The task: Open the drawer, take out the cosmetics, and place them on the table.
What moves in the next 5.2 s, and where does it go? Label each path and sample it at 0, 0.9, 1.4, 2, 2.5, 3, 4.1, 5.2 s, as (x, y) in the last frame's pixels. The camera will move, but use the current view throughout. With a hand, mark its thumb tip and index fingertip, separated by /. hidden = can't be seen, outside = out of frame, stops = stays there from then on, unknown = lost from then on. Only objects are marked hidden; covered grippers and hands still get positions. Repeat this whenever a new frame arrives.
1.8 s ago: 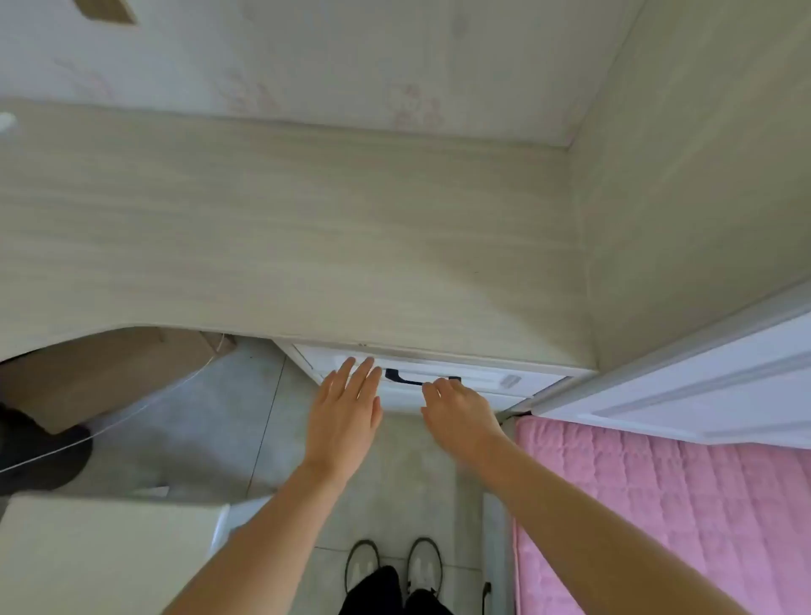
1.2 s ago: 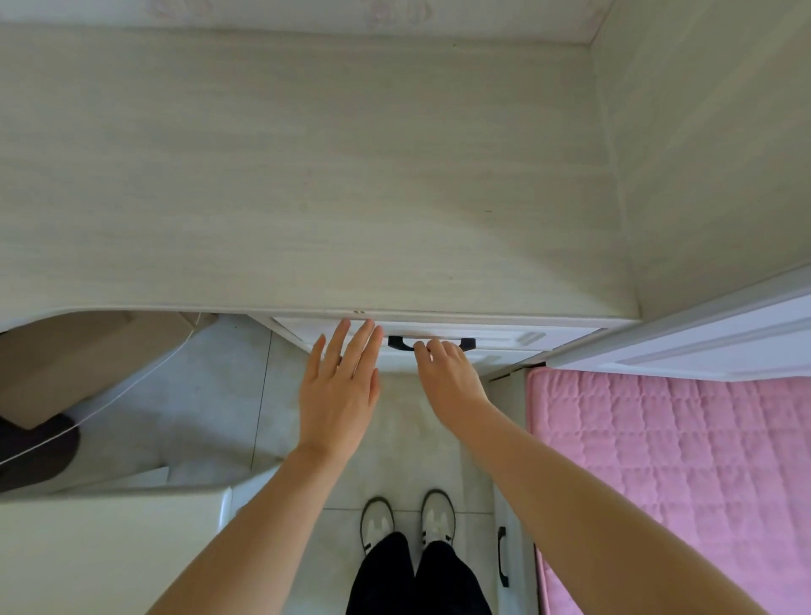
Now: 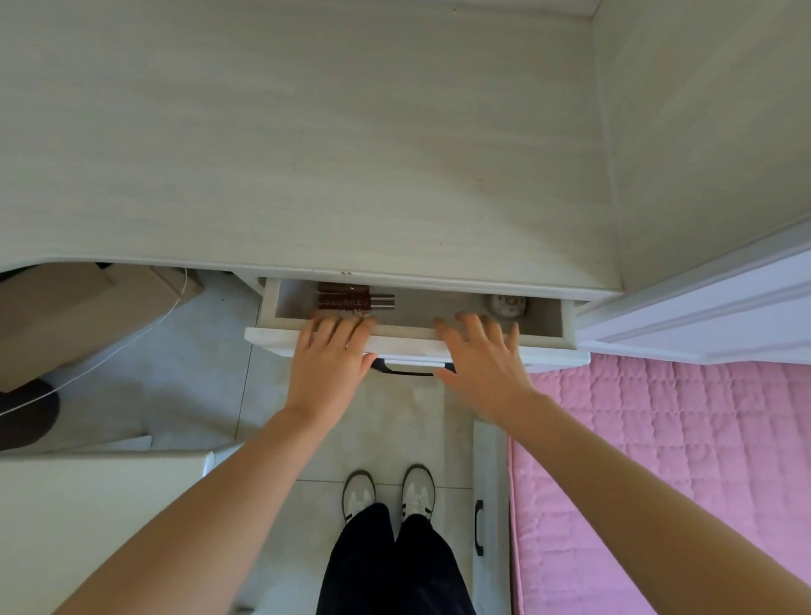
white wooden drawer with black handle: (416, 332) (416, 374) (413, 408) stops
round silver compact with ring: hidden (329, 366) (329, 366) (329, 366) (335, 357) (332, 356) (262, 286) (295, 119)
round peach compact with blue pattern: hidden (449, 406) (449, 406) (449, 406) (446, 398) (444, 397) (386, 294) (358, 129)
left hand: (367, 352)/(365, 320) (356, 464)/(355, 426) (353, 551)/(357, 503) (362, 470)/(357, 464) (334, 366)/(319, 340) (337, 364)/(320, 341) (271, 290)/(263, 262) (296, 110)/(281, 89)
right hand: (440, 369)/(442, 321) (452, 462)/(449, 425) (465, 551)/(444, 505) (446, 470)/(439, 449) (446, 397)/(470, 389) (425, 403)/(470, 393) (375, 289)/(404, 265) (356, 115)/(374, 101)

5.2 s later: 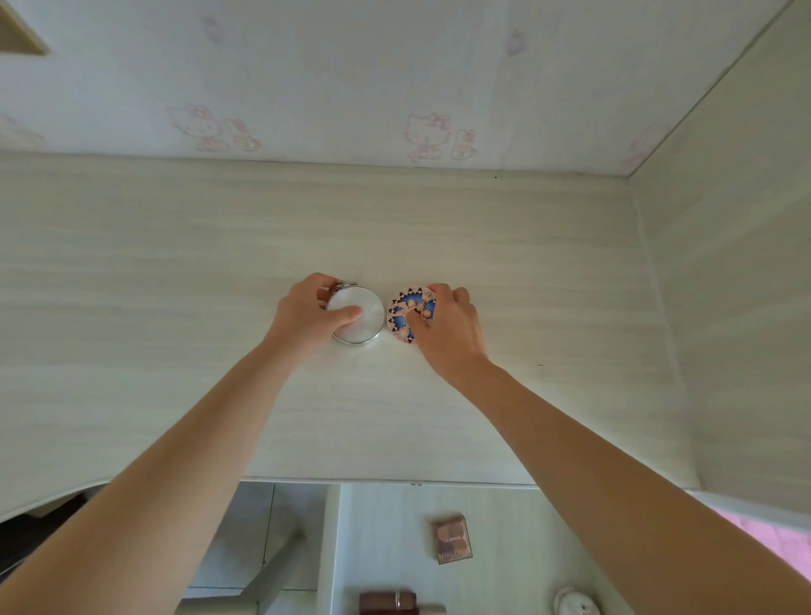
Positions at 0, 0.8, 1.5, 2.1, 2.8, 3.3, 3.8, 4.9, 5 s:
round silver compact with ring: (356, 314) (359, 309) (362, 288) stops
round peach compact with blue pattern: (414, 314) (415, 313) (420, 290) stops
square brown eyeshadow palette: (451, 539) (451, 539) (451, 539) (451, 539) (458, 540) (460, 549) (467, 581) (357, 417) (355, 415)
small white floral jar: (577, 604) (577, 604) (577, 604) hidden hidden hidden outside (428, 409) (426, 408)
left hand: (358, 309)/(341, 285) (372, 338)/(367, 308) (370, 327)/(370, 290) (445, 559)/(456, 536) (460, 551)/(454, 512) (461, 559)/(457, 526) (475, 589)/(477, 561) (356, 419)/(353, 391) (356, 417)/(352, 389)
right hand: (416, 311)/(430, 289) (419, 352)/(416, 310) (437, 335)/(426, 288) (523, 579)/(521, 533) outside/(566, 576) outside/(574, 606) outside/(558, 607) (404, 412)/(426, 379) (403, 410)/(426, 378)

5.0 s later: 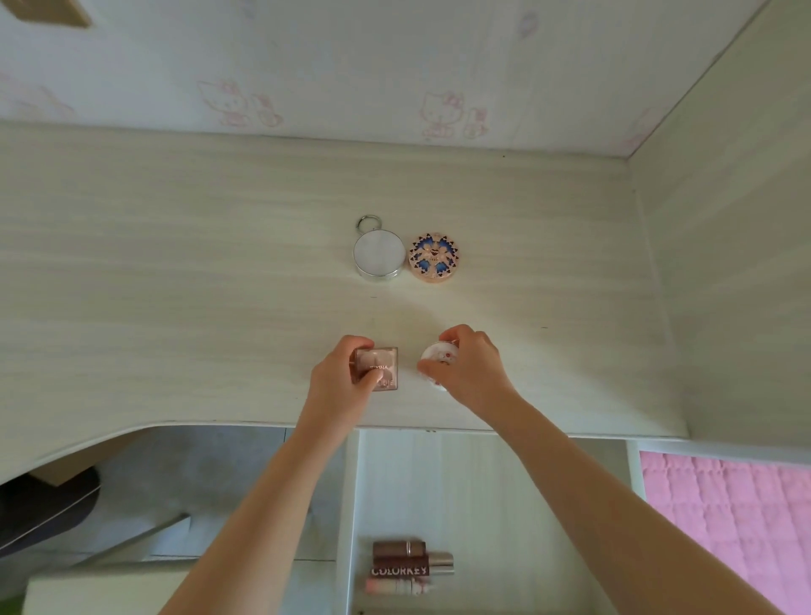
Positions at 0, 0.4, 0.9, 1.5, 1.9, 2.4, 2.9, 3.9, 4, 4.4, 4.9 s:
square brown eyeshadow palette: (375, 369) (374, 366) (376, 363) (376, 345) (378, 313) stops
small white floral jar: (440, 364) (440, 358) (441, 359) (434, 344) (431, 308) (431, 301) stops
brown lipstick with gold band: (399, 548) (399, 548) (399, 548) (399, 548) (399, 548) (399, 548) (399, 548) (410, 552) (408, 544) (402, 532) (413, 575)
pair of slim dark red tubes with silver caps: (412, 566) (412, 566) (412, 566) (412, 566) (412, 566) (412, 566) (412, 566) (416, 568) (418, 565) (438, 551) (446, 560)
left hand: (376, 370)/(372, 345) (376, 365)/(365, 332) (373, 367)/(360, 336) (388, 368)/(383, 339) (388, 331)/(384, 307) (383, 349)/(384, 314) (410, 528)/(422, 505) (394, 550)/(402, 538) (392, 550)/(400, 535) (394, 538)/(393, 524) (416, 579)/(409, 575)
right hand: (420, 364)/(439, 338) (422, 356)/(441, 331) (424, 358)/(449, 318) (430, 369)/(440, 319) (423, 331)/(440, 285) (442, 344)/(461, 295) (481, 537)/(475, 492) (446, 575)/(436, 542) (449, 572)/(439, 543) (481, 553)/(466, 538) (463, 556)/(462, 548)

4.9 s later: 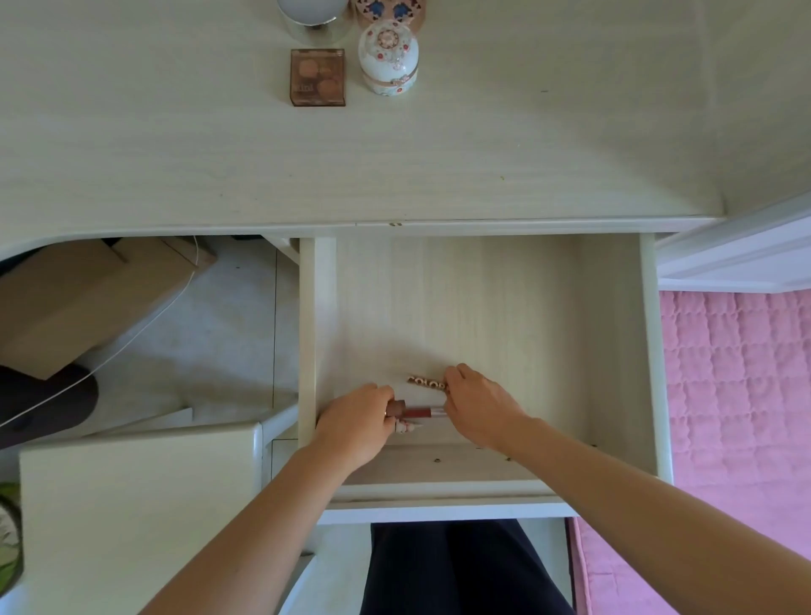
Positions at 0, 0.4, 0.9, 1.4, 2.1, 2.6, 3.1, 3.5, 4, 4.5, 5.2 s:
brown lipstick with gold band: (394, 408) (393, 416) (392, 424) (385, 382) (432, 279) (466, 87) (454, 62) (457, 54) (466, 57) (465, 43) (427, 52)
pink and peach cosmetic tube: (400, 426) (394, 430) (398, 439) (404, 382) (458, 248) (487, 79) (473, 42) (481, 48) (491, 47) stops
pair of slim dark red tubes with silver caps: (431, 396) (404, 402) (419, 387) (470, 346) (553, 265) (552, 89) (524, 45) (511, 46) (521, 55) stops
left hand: (397, 410)/(390, 408) (382, 415)/(379, 413) (393, 418)/(377, 413) (403, 390)/(387, 395) (464, 235)/(477, 263) (497, 56)/(484, 74) (475, 42)/(462, 46) (483, 2)/(460, 25) (485, 9)/(457, 23) (481, 75)/(495, 34) (454, 459)/(462, 421)
right hand: (449, 389)/(448, 384) (410, 413)/(411, 385) (438, 394)/(433, 369) (474, 359)/(479, 350) (542, 271)/(544, 250) (539, 100)/(537, 89) (519, 50)/(517, 49) (516, 38)/(517, 53) (528, 46)/(536, 58) (591, 97)/(575, 50) (555, 485)/(556, 435)

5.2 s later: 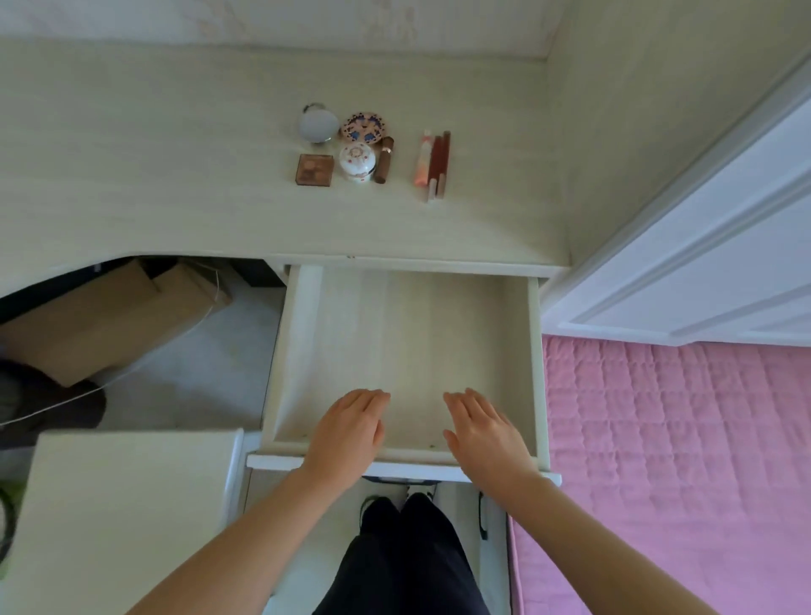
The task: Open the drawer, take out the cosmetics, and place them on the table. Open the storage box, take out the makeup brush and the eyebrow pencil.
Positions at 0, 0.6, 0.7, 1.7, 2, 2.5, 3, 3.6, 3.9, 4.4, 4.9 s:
white wooden drawer with black handle: (408, 377) (410, 364) (410, 365) (407, 327) (411, 320) (412, 318) (412, 318) (412, 309) (414, 297) (414, 288) (414, 289)
left hand: (377, 420)/(387, 395) (346, 478)/(367, 438) (345, 470)/(367, 438) (373, 368)/(379, 348) (370, 335)/(372, 347) (357, 318)/(361, 322) (358, 315)/(363, 323) (359, 296)/(363, 302) (358, 279)/(367, 286) (363, 277)/(362, 261) (388, 289)/(381, 276)
right hand: (452, 449)/(453, 410) (475, 501)/(443, 447) (483, 499)/(445, 446) (474, 393)/(444, 355) (480, 370)/(448, 331) (462, 340)/(442, 313) (492, 320)/(490, 328) (496, 311)/(501, 313) (500, 294)/(496, 291) (507, 288)/(498, 277) (505, 299)/(498, 294)

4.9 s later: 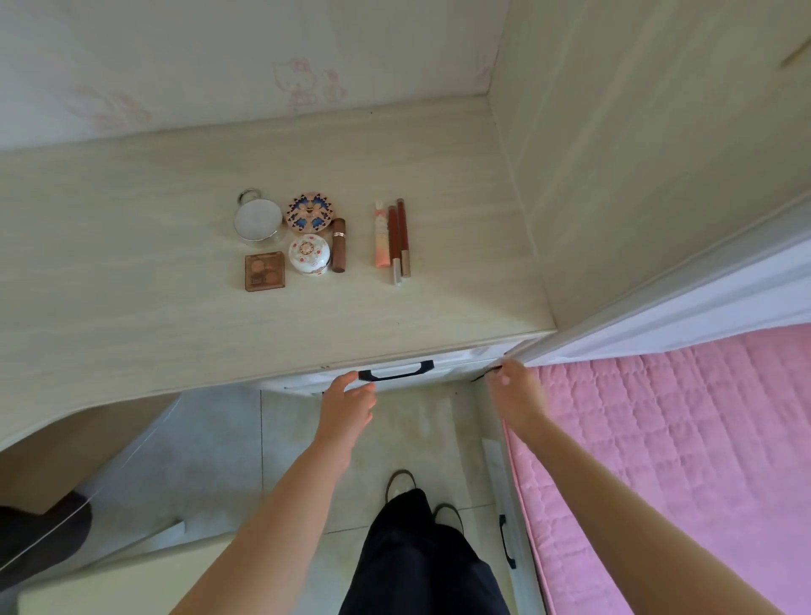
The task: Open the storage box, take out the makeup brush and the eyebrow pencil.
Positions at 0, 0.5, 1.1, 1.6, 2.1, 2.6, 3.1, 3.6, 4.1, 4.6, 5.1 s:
left hand: (370, 392)/(360, 374) (478, 443)/(488, 420) outside outside outside outside unknown
right hand: (495, 377)/(486, 372) (538, 487)/(553, 445) outside outside outside unknown

